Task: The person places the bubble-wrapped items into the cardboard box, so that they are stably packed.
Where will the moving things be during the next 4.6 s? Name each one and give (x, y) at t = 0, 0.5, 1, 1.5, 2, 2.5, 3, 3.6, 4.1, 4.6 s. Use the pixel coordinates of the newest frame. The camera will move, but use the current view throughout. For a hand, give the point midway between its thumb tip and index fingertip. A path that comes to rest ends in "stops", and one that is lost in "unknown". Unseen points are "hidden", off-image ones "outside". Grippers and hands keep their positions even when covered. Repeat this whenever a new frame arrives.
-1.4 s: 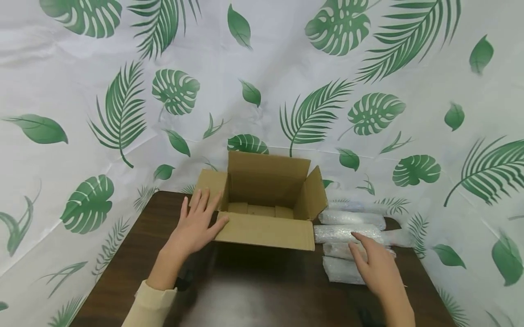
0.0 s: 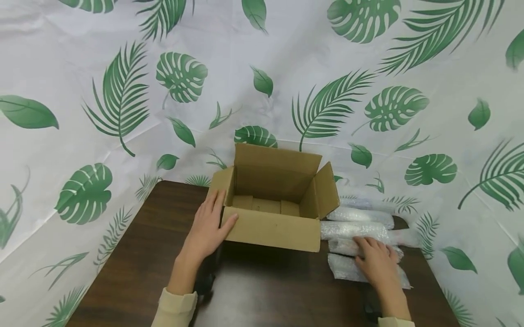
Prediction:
bubble-wrapped brownish tube: (364, 248) (365, 246) (375, 224) (379, 185) (331, 159) (266, 189) (265, 200) (270, 206) stops
right hand: (358, 247) (360, 246) (379, 225) (385, 189) (340, 164) (270, 186) (266, 197) (273, 192) (295, 189) (354, 203)

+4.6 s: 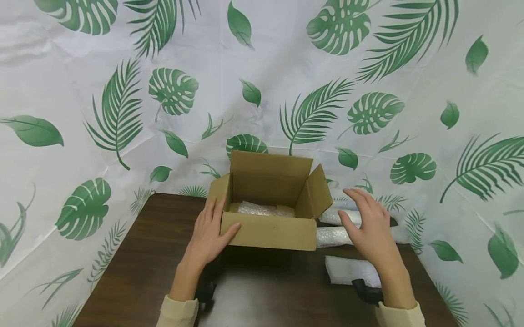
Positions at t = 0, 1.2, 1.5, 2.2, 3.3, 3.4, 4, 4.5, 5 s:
bubble-wrapped flat purplish pack: (363, 273) (365, 277) (364, 274) (370, 233) (296, 163) (282, 165) (264, 185) (266, 201) (266, 201)
right hand: (344, 201) (362, 277) (361, 274) (376, 238) (304, 165) (289, 168) (266, 184) (269, 185) (284, 184)

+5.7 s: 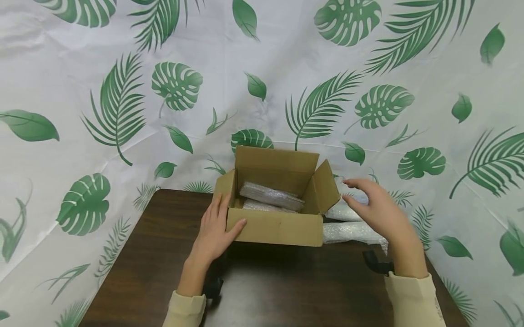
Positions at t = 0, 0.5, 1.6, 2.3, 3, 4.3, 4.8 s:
bubble-wrapped white tube: (354, 232) (353, 231) (351, 238) (357, 211) (358, 169) (268, 202) (265, 207)
right hand: (345, 191) (352, 227) (346, 237) (358, 213) (360, 172) (267, 201) (272, 201)

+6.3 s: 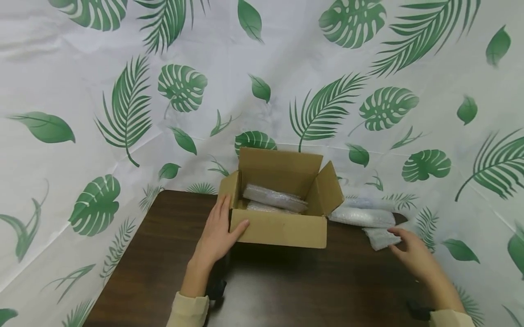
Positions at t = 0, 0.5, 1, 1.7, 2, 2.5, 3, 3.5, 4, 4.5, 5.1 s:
bubble-wrapped item with red label: (391, 237) (392, 237) (391, 239) (393, 242) (393, 241) (391, 222) (382, 191) (363, 163) (315, 149) (278, 176) (270, 197)
right hand: (391, 237) (393, 239) (393, 239) (395, 243) (393, 241) (392, 222) (384, 192) (363, 166) (321, 151) (280, 175) (266, 198)

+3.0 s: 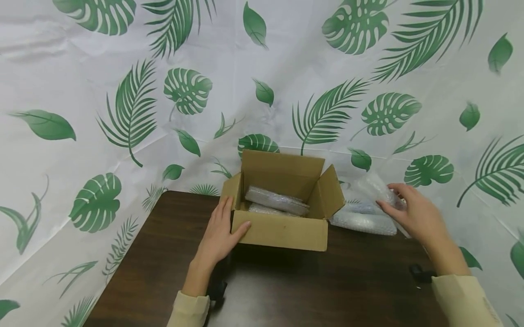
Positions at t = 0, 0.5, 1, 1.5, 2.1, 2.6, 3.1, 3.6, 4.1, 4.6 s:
bubble-wrapped item with red label: (382, 195) (364, 167) (316, 153) (280, 179) (272, 200) (271, 207) stops
right hand: (385, 196) (365, 170) (322, 155) (281, 178) (268, 200) (275, 201) (302, 180) (343, 166) (360, 202) (361, 222)

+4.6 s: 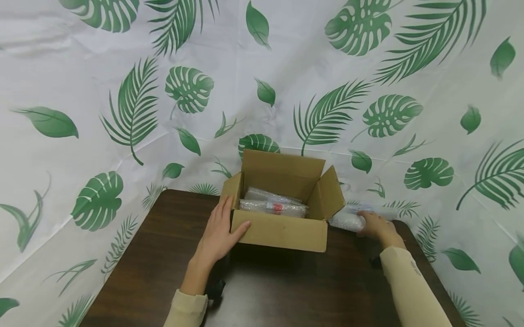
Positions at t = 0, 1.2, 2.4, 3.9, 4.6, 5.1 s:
bubble-wrapped thick white bottle: (359, 223) (358, 226) (361, 193) (278, 171) (269, 201) (269, 205)
right hand: (360, 224) (358, 225) (359, 191) (281, 172) (270, 199) (272, 207)

